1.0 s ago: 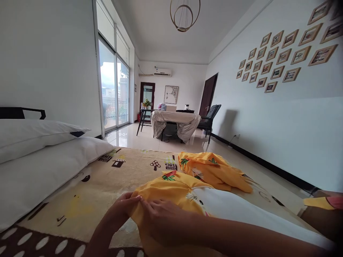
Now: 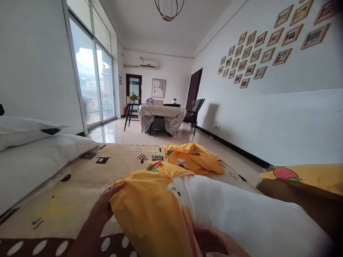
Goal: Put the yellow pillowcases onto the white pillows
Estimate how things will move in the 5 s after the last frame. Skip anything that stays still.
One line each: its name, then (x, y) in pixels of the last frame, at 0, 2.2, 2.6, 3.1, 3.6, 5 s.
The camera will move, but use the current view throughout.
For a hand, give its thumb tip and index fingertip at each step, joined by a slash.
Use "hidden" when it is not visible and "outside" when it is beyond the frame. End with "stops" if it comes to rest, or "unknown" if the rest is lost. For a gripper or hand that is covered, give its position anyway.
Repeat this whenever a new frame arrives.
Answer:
yellow printed pillowcase: (153, 211) (160, 202) (156, 204) (157, 202) (155, 207) (149, 202)

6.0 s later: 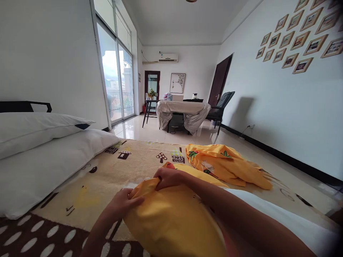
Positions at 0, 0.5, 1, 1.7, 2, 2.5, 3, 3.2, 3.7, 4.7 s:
yellow printed pillowcase: (174, 214) (186, 208) (180, 211) (183, 209) (179, 213) (182, 212) (184, 217) (187, 220) (183, 218) (182, 222)
left hand: (144, 200)/(140, 204) (155, 185)/(153, 183) (142, 193)/(152, 181) (143, 180)/(146, 179) (143, 183)/(144, 180) (148, 191)/(150, 177) (155, 194)/(157, 189) (151, 197)/(155, 187) (154, 190)/(156, 182) (154, 193)/(156, 191)
right hand: (157, 191)/(156, 188) (161, 178)/(158, 176) (149, 188)/(153, 187) (150, 185)/(155, 182) (145, 189)/(148, 189) (148, 189)/(157, 185) (153, 177)/(159, 182) (152, 190)/(158, 191) (152, 196)/(155, 193) (164, 210)/(166, 211)

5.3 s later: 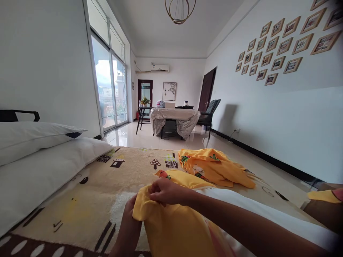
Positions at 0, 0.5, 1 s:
right hand: (152, 199)/(156, 202) (150, 191)/(153, 190) (144, 192)/(146, 193)

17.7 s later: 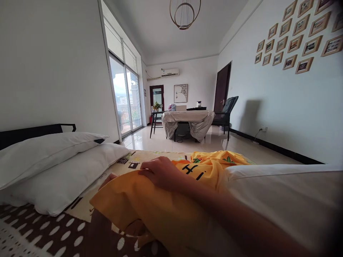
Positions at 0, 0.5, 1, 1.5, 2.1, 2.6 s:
right hand: (139, 172)/(144, 177) (134, 176)/(136, 176) (141, 167)/(142, 174) (133, 177)/(139, 182) (143, 177)/(145, 179) (158, 162)/(162, 166)

